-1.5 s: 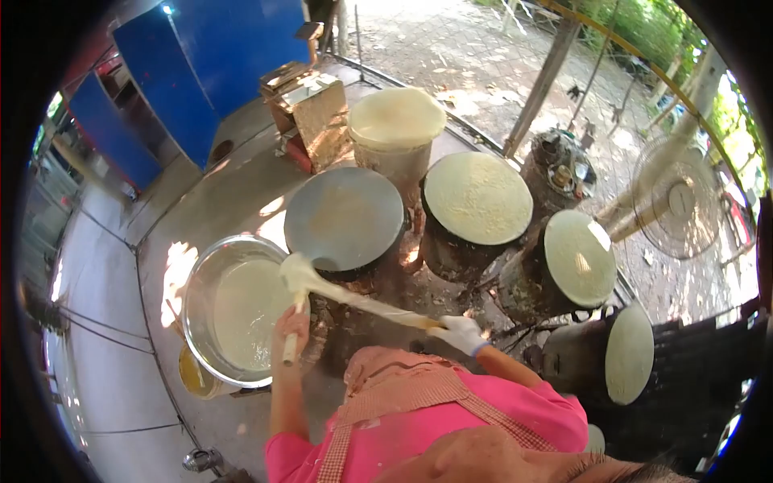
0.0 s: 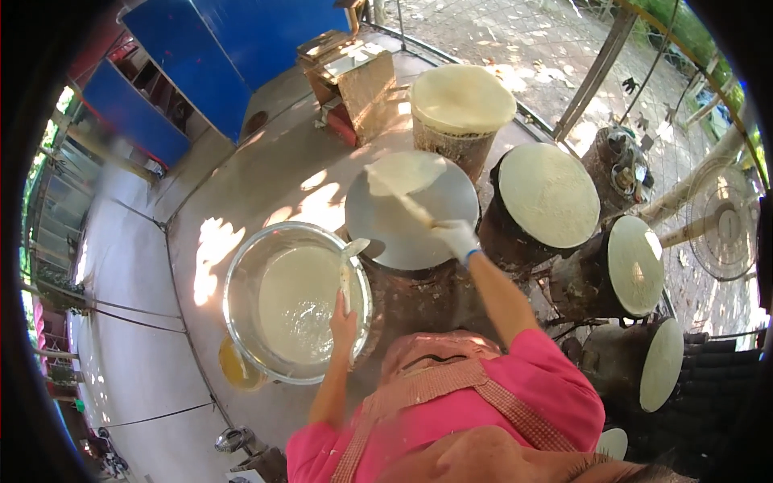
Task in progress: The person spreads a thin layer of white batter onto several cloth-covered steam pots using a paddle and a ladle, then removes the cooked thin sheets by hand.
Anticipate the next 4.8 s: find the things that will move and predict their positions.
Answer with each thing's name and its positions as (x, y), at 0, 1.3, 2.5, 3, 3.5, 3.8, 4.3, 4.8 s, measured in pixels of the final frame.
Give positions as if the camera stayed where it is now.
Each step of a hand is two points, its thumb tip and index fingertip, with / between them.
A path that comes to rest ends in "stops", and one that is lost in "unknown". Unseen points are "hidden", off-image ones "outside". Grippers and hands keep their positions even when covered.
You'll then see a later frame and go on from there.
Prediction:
metal ladle with pale handle: (347, 272) (361, 338) (365, 372) (349, 387) (343, 397) (352, 388) (380, 361) (379, 367)
long wooden paddle: (417, 211) (415, 198) (398, 224) (453, 274) (424, 285) (451, 225) (443, 263) (433, 204)
left hand: (352, 313)/(339, 291) (372, 359)/(350, 345) (396, 396)/(377, 387) (369, 406)/(350, 388) (367, 428)/(346, 409) (375, 419)/(358, 401) (392, 389)/(390, 385) (389, 393)/(396, 396)
right hand: (435, 233)/(435, 226) (449, 204)/(455, 209) (444, 203)/(440, 207) (483, 304)/(479, 293) (443, 298)/(446, 290) (470, 267)/(470, 264) (474, 275)/(473, 266) (456, 230)/(458, 230)

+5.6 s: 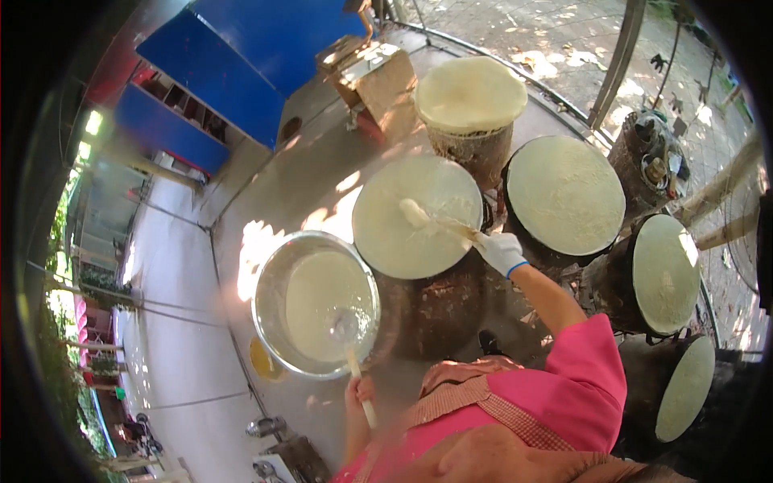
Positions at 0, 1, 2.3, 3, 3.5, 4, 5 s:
metal ladle with pale handle: (351, 357) (391, 314) (506, 337) (566, 425) (564, 433) (560, 435) (513, 432)
long wooden paddle: (449, 227) (457, 292) (635, 361) outside outside hidden outside
left hand: (354, 374)/(355, 385) (388, 331)/(395, 329) (488, 346)/(502, 347) (562, 418)/(555, 417) (563, 423)/(559, 421) (558, 431)/(553, 432) (496, 430)/(505, 439)
right hand: (485, 240)/(489, 237) (484, 322)/(491, 310) (603, 404)/(612, 408) outside outside unknown

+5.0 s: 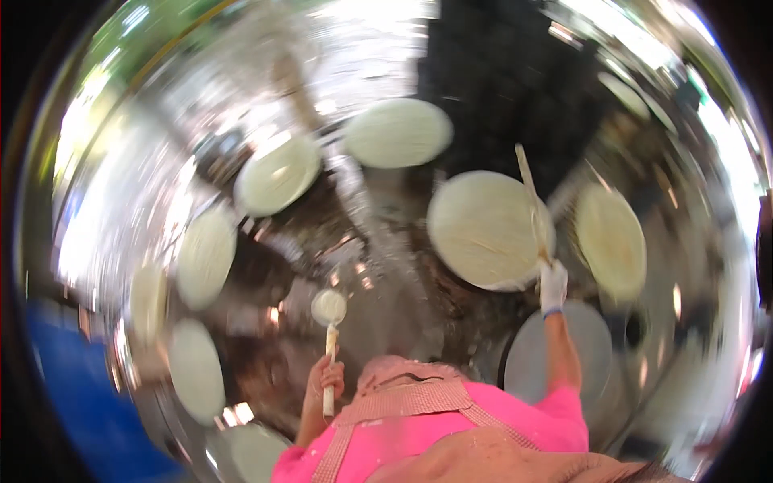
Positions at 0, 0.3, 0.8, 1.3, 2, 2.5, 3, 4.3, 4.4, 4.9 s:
metal ladle with pale handle: (331, 338) (306, 431) (299, 478) outside outside (410, 441) (573, 367) (477, 375) (477, 376) (467, 375)
long wooden paddle: (534, 208) (333, 313) (285, 460) (274, 479) (272, 472) (467, 452) (578, 422) (559, 388) (565, 393) (599, 384)
left hand: (326, 354)/(338, 346) (311, 438)/(321, 446) outside/(311, 482) outside outside (392, 441)/(406, 448) (561, 376)/(568, 359) (445, 397)/(462, 375) (445, 398)/(461, 377) (437, 400)/(450, 379)
right hand: (542, 264)/(544, 267) (388, 317)/(391, 314) (287, 451)/(286, 440) (298, 478)/(296, 466) (310, 480)/(318, 472) outside/(493, 482) (550, 461)/(558, 455) (551, 430)/(552, 422) (552, 431)/(553, 422) (588, 417)/(587, 409)

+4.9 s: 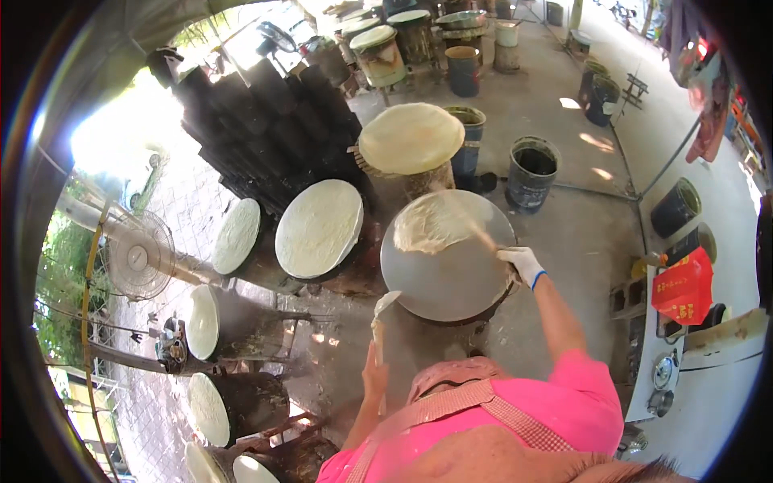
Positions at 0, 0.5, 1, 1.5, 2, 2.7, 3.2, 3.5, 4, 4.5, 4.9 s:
metal ladle with pale handle: (378, 328) (369, 370) (372, 389) (371, 399) (357, 402) (332, 412) (344, 404) (356, 396) (369, 391) (365, 385) (344, 384)
long wooden paddle: (473, 226) (448, 259) (451, 273) (461, 279) (521, 309) (456, 324) (451, 329) (462, 327) (505, 281) (475, 286) (489, 284)
left hand: (380, 364)/(369, 342) (387, 400)/(372, 384) (390, 411)/(373, 397) (389, 422)/(371, 408) (370, 428)/(356, 412) (339, 435)/(335, 420) (347, 424)/(345, 434) (356, 416)/(352, 427) (372, 413)/(366, 423) (361, 403)/(358, 413) (343, 401)/(340, 412)
right hand: (500, 254)/(496, 250) (494, 273)/(487, 273) (503, 269)/(496, 270) (516, 267)/(509, 270) (587, 330)/(578, 324) (455, 355)/(461, 348) (470, 359)/(475, 352) (473, 346)/(480, 342) (508, 321)/(512, 314) (484, 311)/(488, 297) (507, 312)/(508, 305)

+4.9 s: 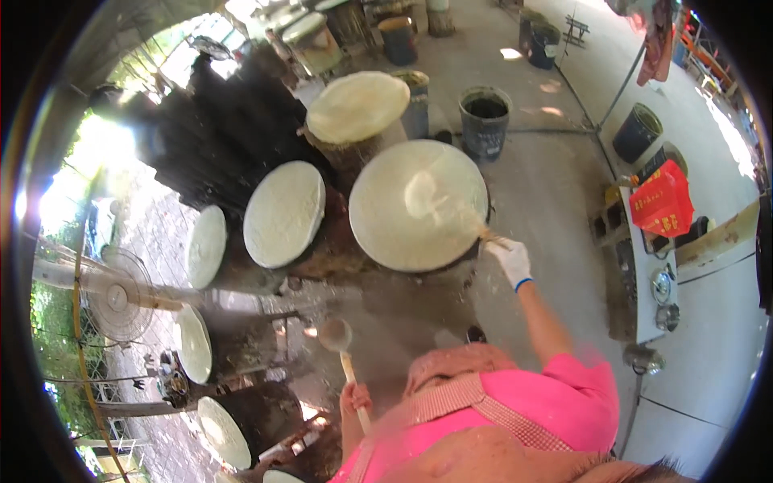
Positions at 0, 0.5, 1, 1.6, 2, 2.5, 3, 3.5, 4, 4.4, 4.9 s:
metal ladle with pale handle: (345, 362) (349, 300) (389, 270) (332, 324) (326, 379) (281, 412) (291, 425) (304, 436) (333, 454) (325, 465) outside
long wooden paddle: (465, 221) (470, 210) (440, 261) (405, 255) (298, 267) (237, 364) (219, 372) (165, 403) outside (207, 480) outside
thin round cooked sheet: (194, 344) (194, 344) (194, 344) (194, 344) (194, 344) (194, 344) (191, 347) (156, 361) outside outside outside
left hand: (349, 381)/(349, 394) (352, 315)/(348, 330) (394, 282)/(398, 285) (338, 351)/(344, 335) (326, 380)/(330, 369) (284, 416)/(282, 407) (300, 429)/(293, 422) (312, 434)/(303, 431) (338, 451)/(339, 445) (325, 458)/(321, 453) (327, 479)/(320, 479)
right hand: (491, 244)/(490, 239) (501, 245)/(505, 241) (473, 303)/(478, 300) (450, 294)/(458, 281) (349, 272)/(351, 262) (255, 337)/(250, 329) (211, 337)/(208, 335) (140, 364)/(140, 365) (170, 481)/(168, 477) outside/(226, 482) outside/(230, 480)

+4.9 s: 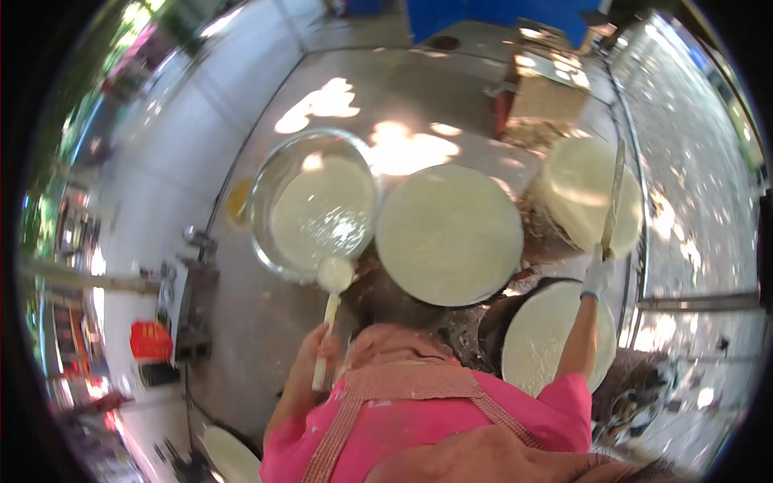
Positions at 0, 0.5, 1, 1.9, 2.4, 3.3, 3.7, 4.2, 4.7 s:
metal ladle with pale handle: (331, 308) (301, 252) (255, 228) (270, 236) (467, 455) (597, 466) (526, 399) (524, 413) (508, 416)
long wooden paddle: (614, 203) (338, 243) (314, 250) (337, 288) (454, 474) outside outside outside outside
left hand: (324, 324)/(334, 325) (301, 261)/(304, 261) (254, 230)/(250, 244) (261, 263)/(246, 277) (457, 445)/(454, 460) (571, 460)/(595, 458) (489, 397)/(510, 388) (493, 404)/(521, 406) (472, 424)/(497, 408)
right hand: (598, 245)/(603, 248) (363, 246)/(373, 241) (329, 285)/(345, 278) (349, 366)/(361, 358) outside outside outside/(510, 481) outside outside

